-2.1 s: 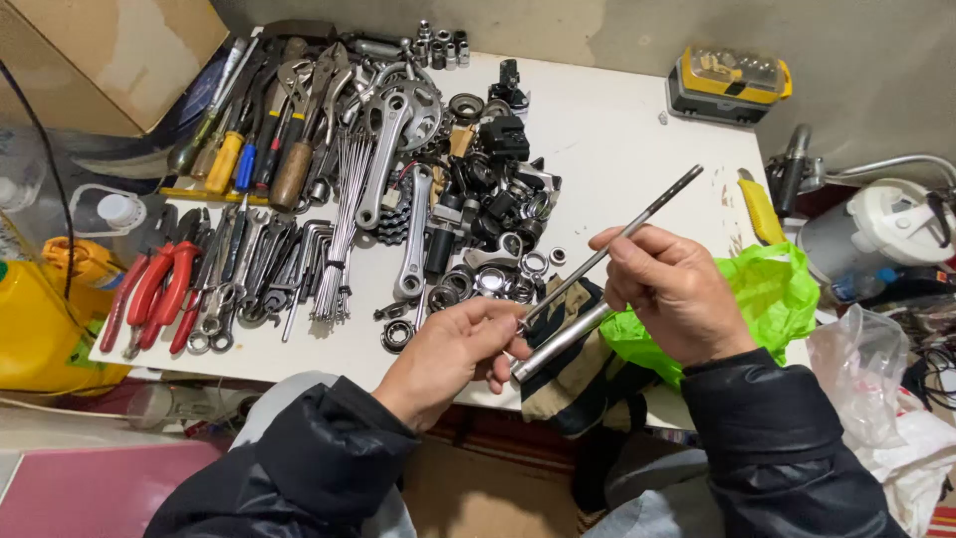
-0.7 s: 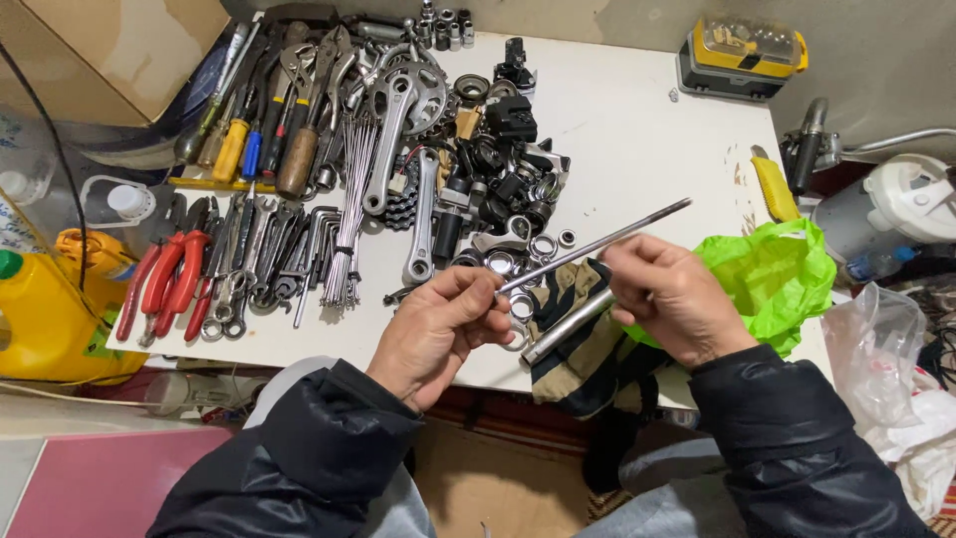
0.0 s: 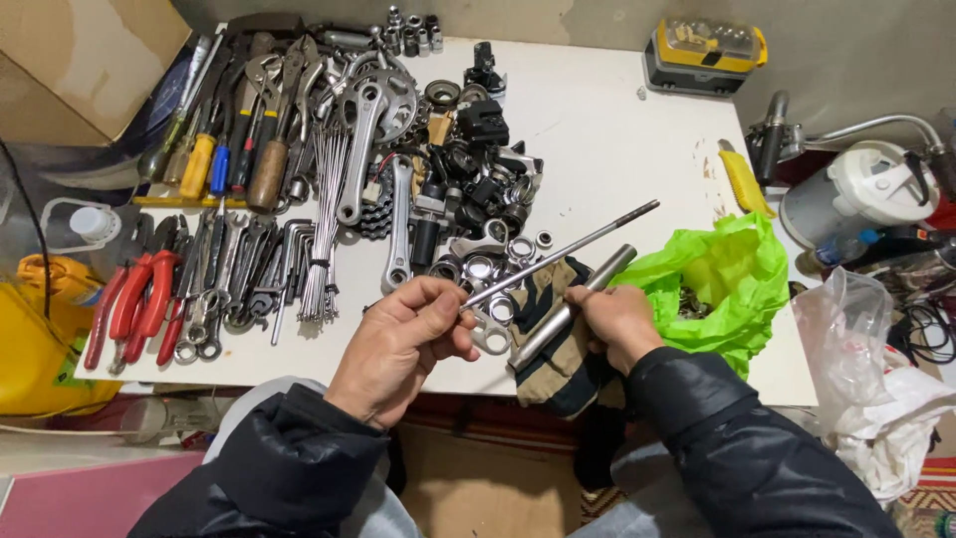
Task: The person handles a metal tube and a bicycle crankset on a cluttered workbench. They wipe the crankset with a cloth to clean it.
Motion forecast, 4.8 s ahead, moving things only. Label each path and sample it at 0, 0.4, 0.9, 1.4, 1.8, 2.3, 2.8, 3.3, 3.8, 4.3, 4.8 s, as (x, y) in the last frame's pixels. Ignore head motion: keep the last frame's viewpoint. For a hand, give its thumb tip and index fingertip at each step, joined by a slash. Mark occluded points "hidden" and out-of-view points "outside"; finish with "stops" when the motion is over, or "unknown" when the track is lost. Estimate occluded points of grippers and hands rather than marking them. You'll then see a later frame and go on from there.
steel tube with slotted end: (572, 306) (594, 284) (725, 209) (751, 200) (669, 215) (591, 237) (584, 246) (555, 271) (550, 288) (569, 278) (626, 232)
long thin threaded bolt: (559, 256) (536, 247) (523, 253) (528, 260) (537, 268) hidden hidden hidden hidden hidden hidden
left hand: (453, 292)/(463, 295) (427, 289)/(441, 290) (407, 296)/(420, 300) (408, 298)/(421, 302) (442, 298)/(447, 295) (459, 279)/(470, 281) (457, 289)/(476, 292) (434, 298)/(456, 289) (418, 276)/(429, 270) (412, 259)/(420, 254) (473, 226)/(475, 207)
right hand: (569, 300)/(577, 316) (598, 266)/(601, 282) (751, 186)/(753, 216) (786, 184)/(778, 206) (694, 193)/(696, 221) (614, 217)/(588, 232) (580, 252)/(567, 237) (538, 289)/(532, 268) (535, 302)/(525, 279) (555, 288)/(543, 257) (644, 218)/(607, 201)

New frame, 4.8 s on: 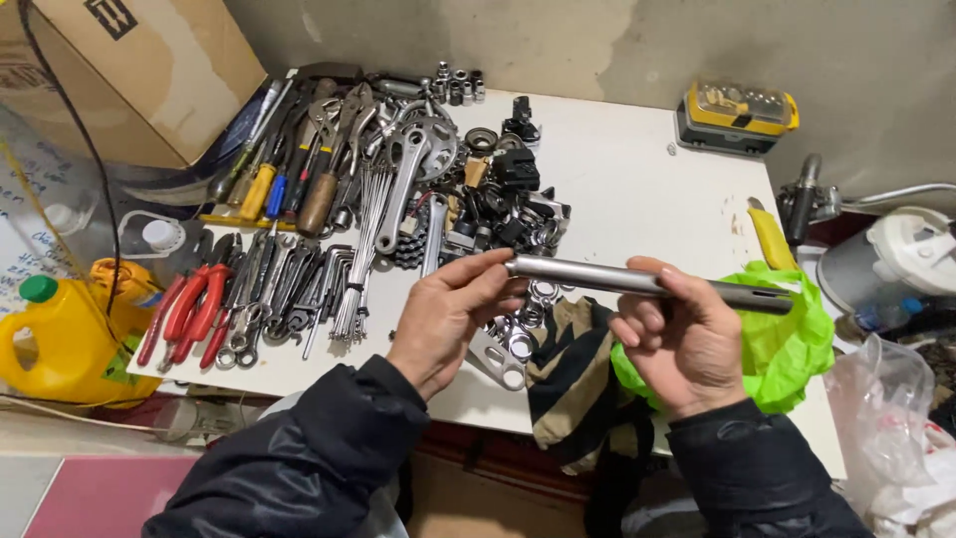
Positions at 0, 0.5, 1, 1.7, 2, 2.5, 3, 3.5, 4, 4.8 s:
steel tube with slotted end: (647, 284) (640, 277) (638, 277) (640, 278) (643, 278) (653, 273) (742, 261) (619, 326) (588, 340) (592, 342)
long thin threaded bolt: hidden hidden hidden hidden hidden (516, 276) (512, 251) (520, 255) (539, 261) (649, 313)
left hand: (503, 266)/(507, 248) (505, 270)/(511, 250) (510, 278)/(516, 257) (508, 272)/(510, 283) (510, 281)/(516, 267) (495, 274)/(511, 259) (400, 242)/(420, 242) (424, 249)/(441, 246) (452, 275)/(467, 268) (519, 321)/(525, 307)
right hand: (665, 272)/(631, 253) (663, 267)/(625, 263) (662, 263)/(626, 263) (660, 267)/(622, 264) (664, 265)/(625, 263) (672, 259)/(633, 257) (766, 229)/(725, 251) (585, 311)/(608, 333) (576, 318)/(601, 318) (512, 341)/(512, 312)

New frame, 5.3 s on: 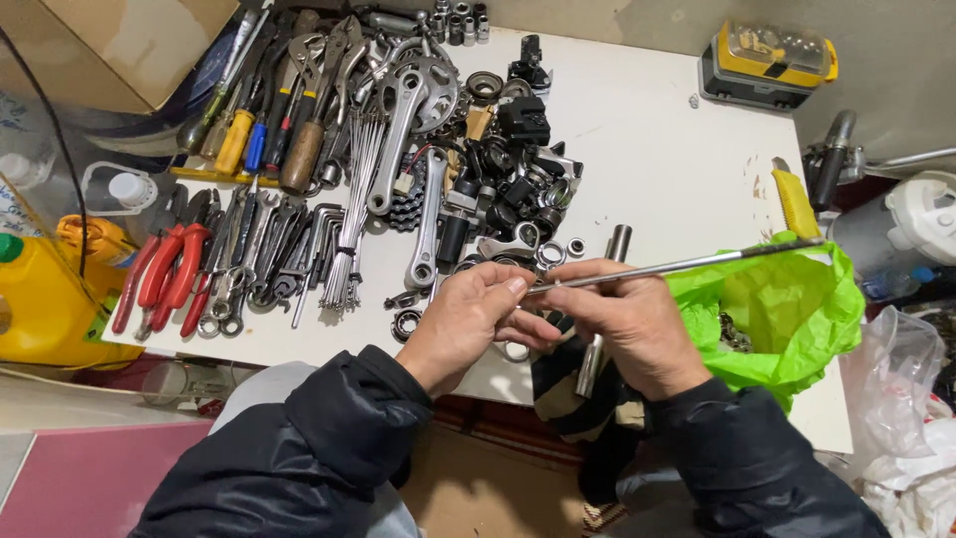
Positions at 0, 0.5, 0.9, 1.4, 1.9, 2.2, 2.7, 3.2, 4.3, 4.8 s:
steel tube with slotted end: (602, 311) (602, 311) (602, 311) (602, 311) (602, 311) (602, 311) (602, 311) (601, 315) (624, 286) (671, 265)
long thin threaded bolt: (669, 267) (632, 239) (598, 271) (586, 286) (558, 321) (546, 337) (536, 371) (527, 383) (514, 414) (523, 408)
left hand: (520, 284)/(533, 281) (522, 300)/(528, 302) (507, 332)/(518, 339) (512, 353)/(518, 371) (495, 398)/(506, 413) (486, 413)/(498, 429) (478, 449)/(490, 457) (470, 470)/(481, 477) (465, 491)/(479, 495) (464, 490)/(479, 495)
right hand: (545, 293)/(550, 269) (581, 273)/(582, 254) (633, 241)/(632, 239) (619, 244)/(643, 265) (643, 240)/(652, 250) (666, 275)/(673, 272) (619, 288)/(617, 299) (582, 276)/(614, 310) (631, 257)/(636, 272) (687, 238)/(700, 260)

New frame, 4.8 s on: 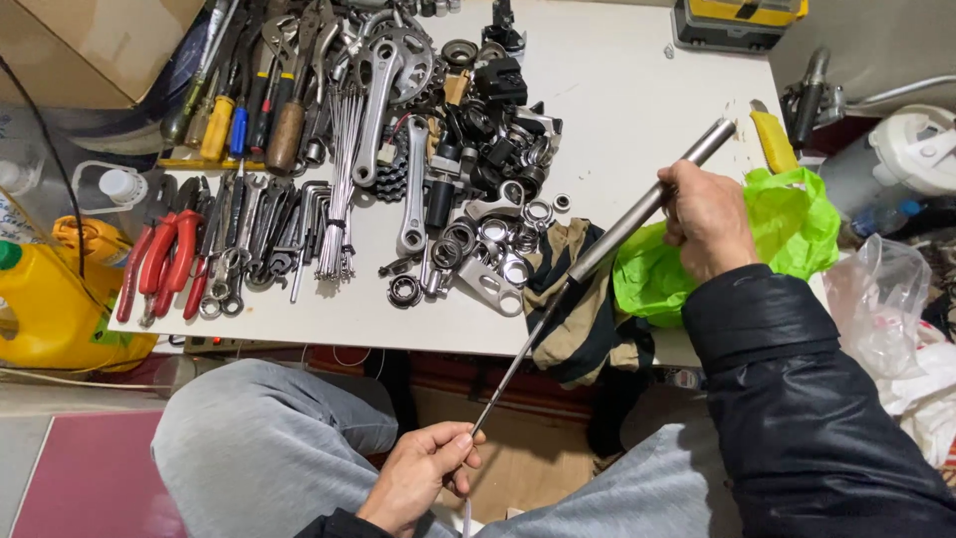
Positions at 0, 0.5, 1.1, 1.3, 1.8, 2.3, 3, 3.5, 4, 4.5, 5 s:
steel tube with slotted end: (651, 200) (635, 213) (538, 269) (509, 294) (504, 300) (498, 305) (496, 310) (487, 321) (482, 326) (477, 332) (471, 333)
long thin threaded bolt: (521, 356) (519, 357) (470, 382) hidden hidden hidden hidden hidden hidden hidden (475, 332)
left hand: (470, 436)/(485, 440) (472, 433)/(486, 437) (455, 387)/(470, 379) (446, 380)/(463, 370) (434, 383)/(449, 368) (435, 385)/(441, 367) (431, 380)/(431, 369) (431, 374)/(440, 368) (428, 369)/(437, 363) (426, 356)/(438, 354) (419, 350)/(433, 349)
right hand: (665, 173)/(678, 191) (648, 185)/(657, 199) (538, 249)/(559, 261) (507, 279)/(513, 289) (501, 294)/(501, 302) (502, 305)/(489, 298) (499, 317)/(486, 307) (483, 334)/(471, 324) (476, 344)/(464, 325) (465, 358)/(456, 343) (465, 355)/(454, 334)

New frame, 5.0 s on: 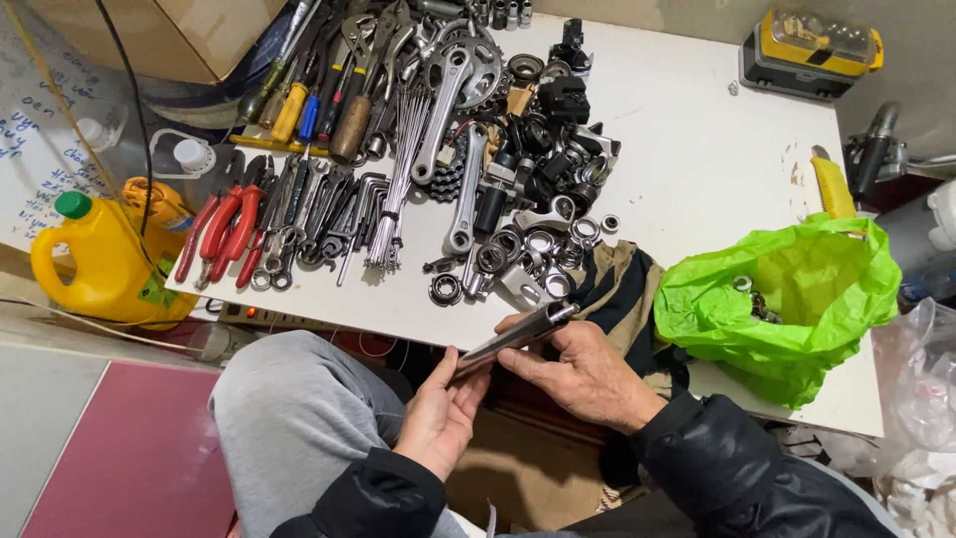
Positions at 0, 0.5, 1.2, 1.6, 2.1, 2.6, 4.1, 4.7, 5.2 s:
steel tube with slotted end: (508, 339) (499, 313) (501, 280) (494, 259) stops
long thin threaded bolt: (508, 339) (505, 311) (507, 280) (499, 259) stops
left hand: (451, 349)/(464, 350) (430, 318)/(437, 323) (403, 252)/(392, 270) (381, 210)/(365, 225) (381, 212)/(364, 228) (373, 211)/(360, 227) (375, 216)/(358, 230) stops
right hand: (506, 358)/(495, 337) (567, 345)/(548, 327) (645, 303)/(637, 285) (634, 303)/(637, 275) (637, 305)/(648, 269) (630, 311)/(645, 272) (639, 299)/(630, 281) (641, 288)/(633, 277) (636, 313)/(634, 272)

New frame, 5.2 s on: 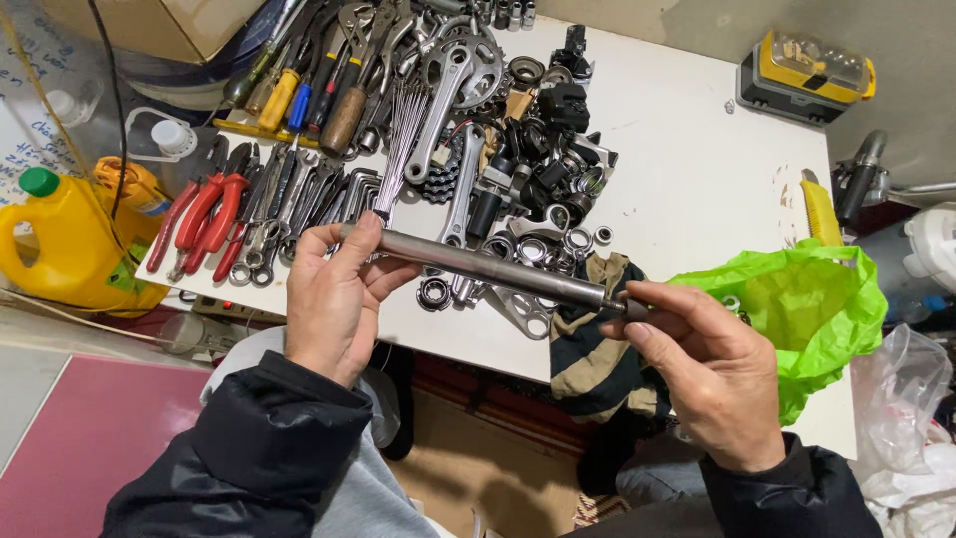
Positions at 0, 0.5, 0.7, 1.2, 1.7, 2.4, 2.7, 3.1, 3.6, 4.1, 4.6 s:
right hand: (631, 333)/(631, 291) (629, 334)/(632, 299) (642, 319)/(625, 306) (643, 308)/(634, 294) (650, 309)/(634, 298) (630, 334)/(630, 298) (631, 332)/(626, 292) (642, 314)/(618, 304) (624, 349)/(635, 290) stops

